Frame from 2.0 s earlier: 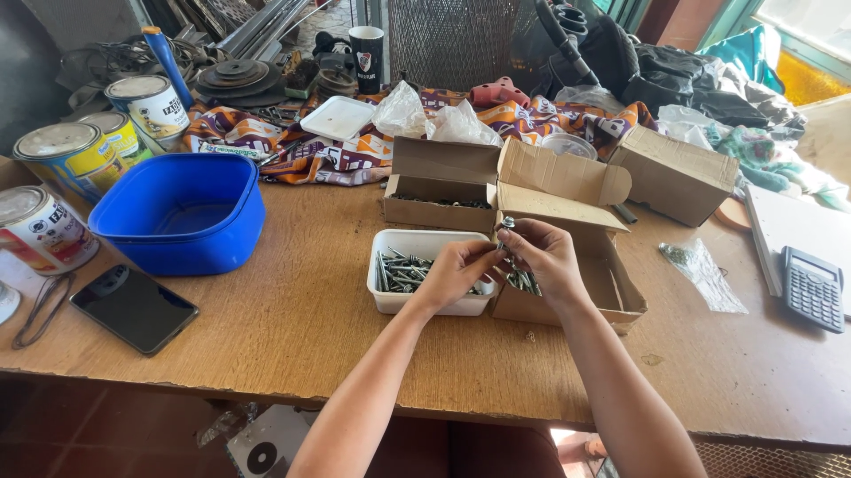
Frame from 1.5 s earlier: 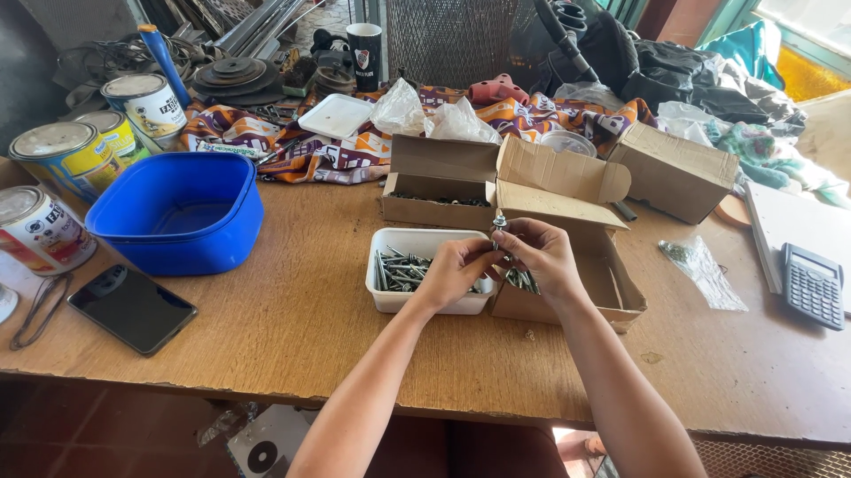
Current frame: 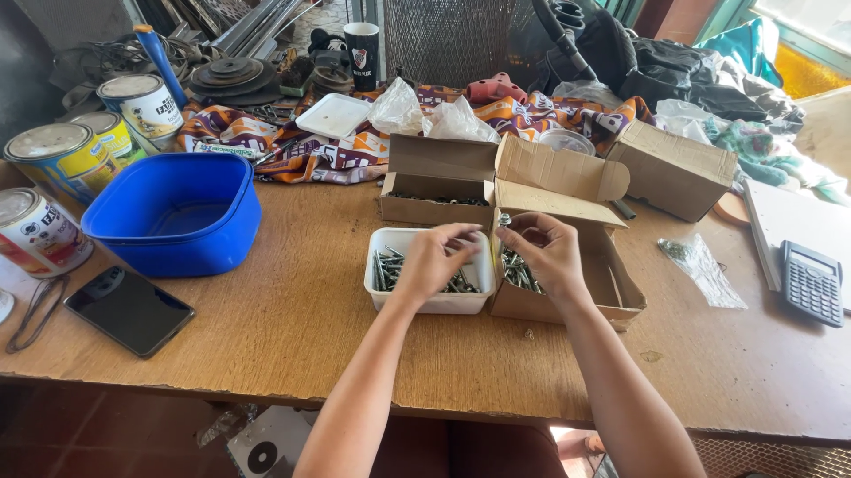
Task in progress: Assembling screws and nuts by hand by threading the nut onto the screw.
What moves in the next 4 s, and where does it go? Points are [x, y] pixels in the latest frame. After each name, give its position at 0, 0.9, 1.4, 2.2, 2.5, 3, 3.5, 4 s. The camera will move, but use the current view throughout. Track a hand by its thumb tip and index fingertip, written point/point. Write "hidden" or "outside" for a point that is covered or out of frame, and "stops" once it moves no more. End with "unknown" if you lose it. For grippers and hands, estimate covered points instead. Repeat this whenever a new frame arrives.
silver hex-head screw with washer: hidden [441, 233] [483, 233] [503, 234] stops
left hand: [480, 249]/[483, 230] [451, 242]/[449, 233] [491, 239]/[481, 218] [503, 258]/[504, 243] stops
right hand: [496, 231]/[507, 225] [506, 234]/[508, 229] [485, 244]/[490, 238] [495, 231]/[501, 228] [498, 231]/[504, 225] [501, 227]/[501, 223] [492, 236]/[497, 225] [493, 232]/[505, 224]

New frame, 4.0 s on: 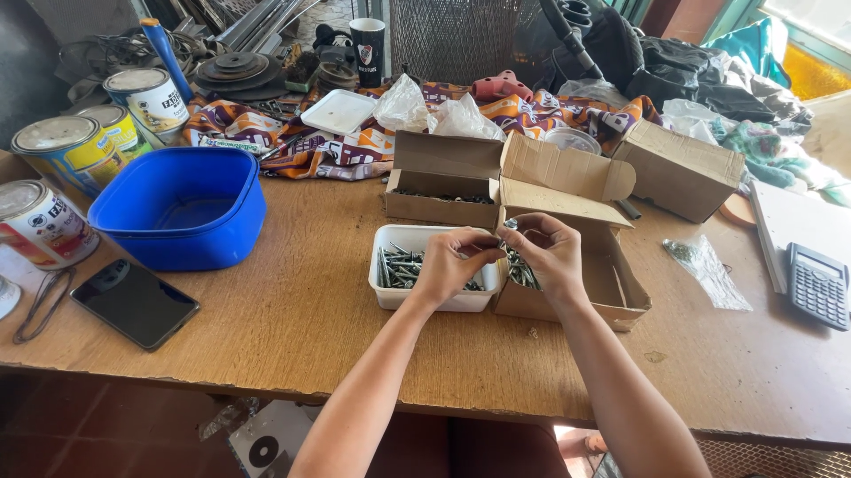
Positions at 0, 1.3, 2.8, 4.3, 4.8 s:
left hand: [505, 254]/[505, 241] [508, 253]/[508, 242] [453, 265]/[453, 267] [504, 255]/[505, 241] [504, 256]/[505, 242]
right hand: [496, 231]/[508, 223] [504, 228]/[505, 226] [537, 254]/[541, 250] [505, 231]/[504, 223] [504, 225]/[509, 221]

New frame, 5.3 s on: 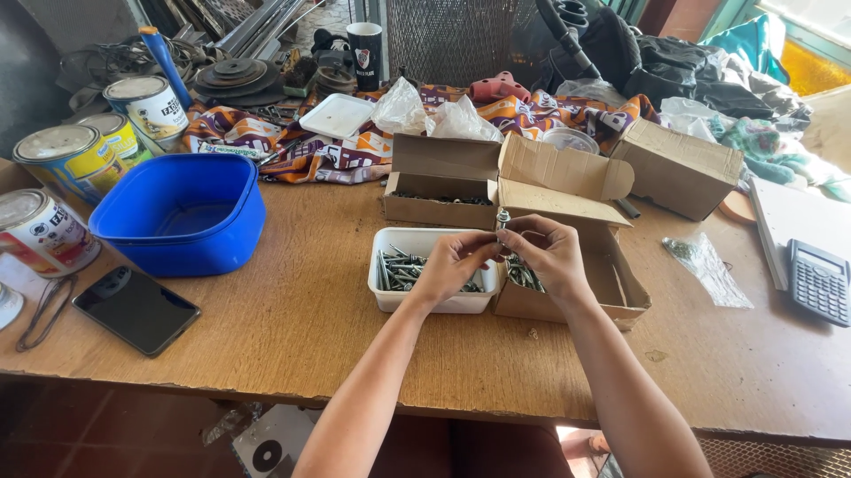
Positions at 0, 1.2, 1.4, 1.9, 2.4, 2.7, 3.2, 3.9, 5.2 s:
silver hex-head screw with washer: [501, 226] [504, 228] [502, 227] [516, 235] hidden hidden hidden hidden hidden
left hand: [503, 249]/[507, 238] [507, 255]/[511, 248] [508, 254]/[517, 247] [447, 263]/[443, 266] [451, 273]/[451, 276] [451, 277]/[453, 280] [476, 225]/[480, 218] [504, 248]/[508, 243] [506, 251]/[513, 249]
right hand: [496, 232]/[501, 225] [492, 235]/[501, 230] [492, 235]/[502, 232] [518, 243]/[528, 241] [518, 237]/[523, 240] [513, 235]/[518, 237] [491, 240]/[492, 233] [501, 234]/[500, 228] [503, 233]/[505, 224]

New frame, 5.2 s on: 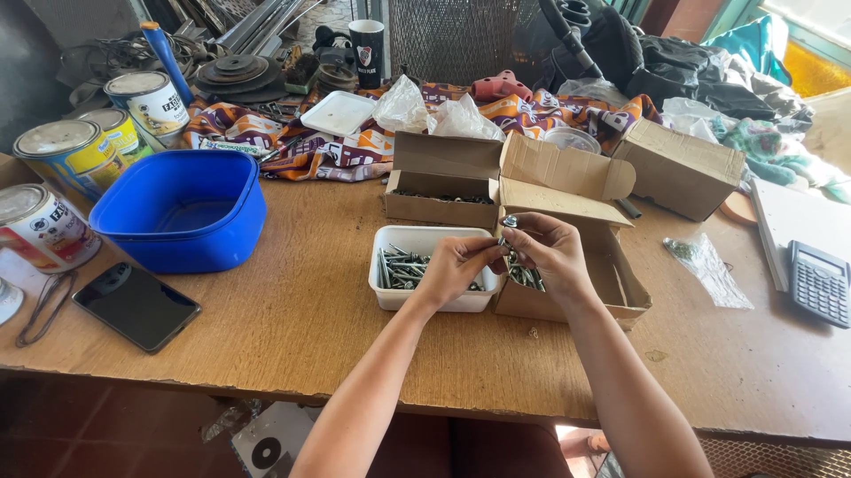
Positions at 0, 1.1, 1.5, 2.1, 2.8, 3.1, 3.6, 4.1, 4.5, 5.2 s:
left hand: [508, 250]/[516, 247] [504, 246]/[518, 248] [503, 247]/[517, 250] [502, 247]/[517, 250] [508, 252]/[514, 252] [508, 251]/[516, 250] [487, 236]/[491, 232] [474, 229]/[479, 225] [465, 227]/[472, 226] [468, 226]/[473, 232]
right hand: [506, 232]/[508, 223] [495, 230]/[497, 227] [508, 222]/[505, 226] [505, 222]/[501, 223] [503, 230]/[504, 228] [506, 230]/[510, 227] [488, 242]/[496, 222] [499, 228]/[505, 219] [499, 237]/[506, 220] [507, 233]/[508, 233]

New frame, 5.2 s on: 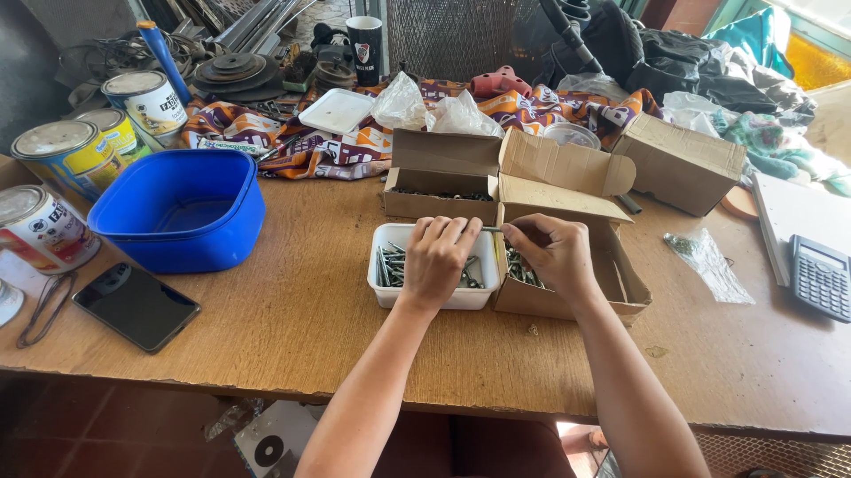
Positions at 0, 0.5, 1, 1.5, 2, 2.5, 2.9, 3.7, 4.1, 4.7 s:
silver hex-head screw with washer: [495, 230] [496, 229] [498, 226] [496, 222] [501, 228] [512, 224] hidden hidden hidden hidden
left hand: [467, 223]/[472, 229] [465, 222]/[470, 227] [490, 235]/[491, 231] [503, 246]/[505, 262] [500, 248]/[507, 254] [470, 238]/[474, 230] [434, 262]/[434, 259] [504, 215]/[503, 207] [519, 234]/[520, 226] [516, 229]/[523, 228]
right hand: [507, 229]/[508, 229] [501, 239]/[502, 223] [525, 215]/[524, 205] [496, 233]/[494, 225] [493, 239]/[501, 231] [506, 231]/[518, 223] [522, 230]/[535, 229] [516, 194]/[513, 185] [512, 211]/[510, 206] [518, 211]/[513, 201]

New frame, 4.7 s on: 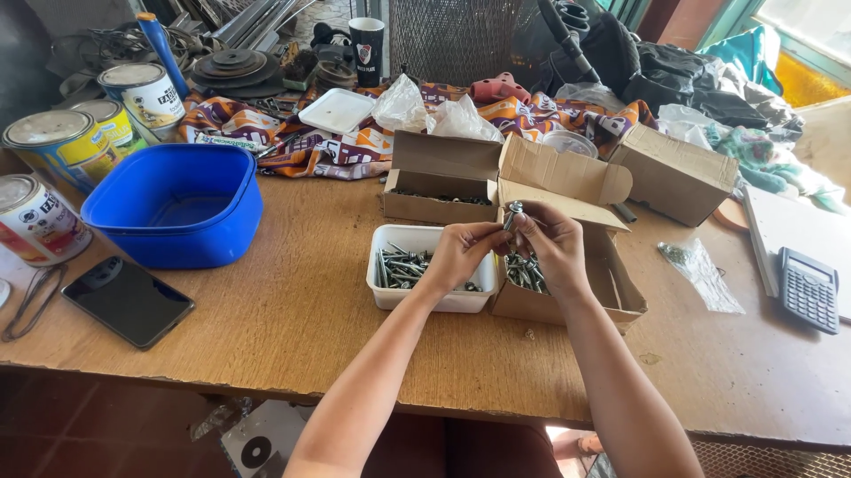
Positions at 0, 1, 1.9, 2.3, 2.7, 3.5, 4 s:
left hand: [515, 234]/[523, 233] [508, 234]/[518, 226] [454, 269]/[453, 263] [448, 264]/[453, 265] [439, 259]/[448, 261] [495, 225]/[488, 213] [504, 240]/[504, 228]
right hand: [517, 216]/[513, 206] [513, 219]/[511, 208] [503, 234]/[505, 219] [528, 251]/[516, 227] [508, 243]/[498, 228] [500, 225]/[499, 206] [508, 221]/[507, 207]

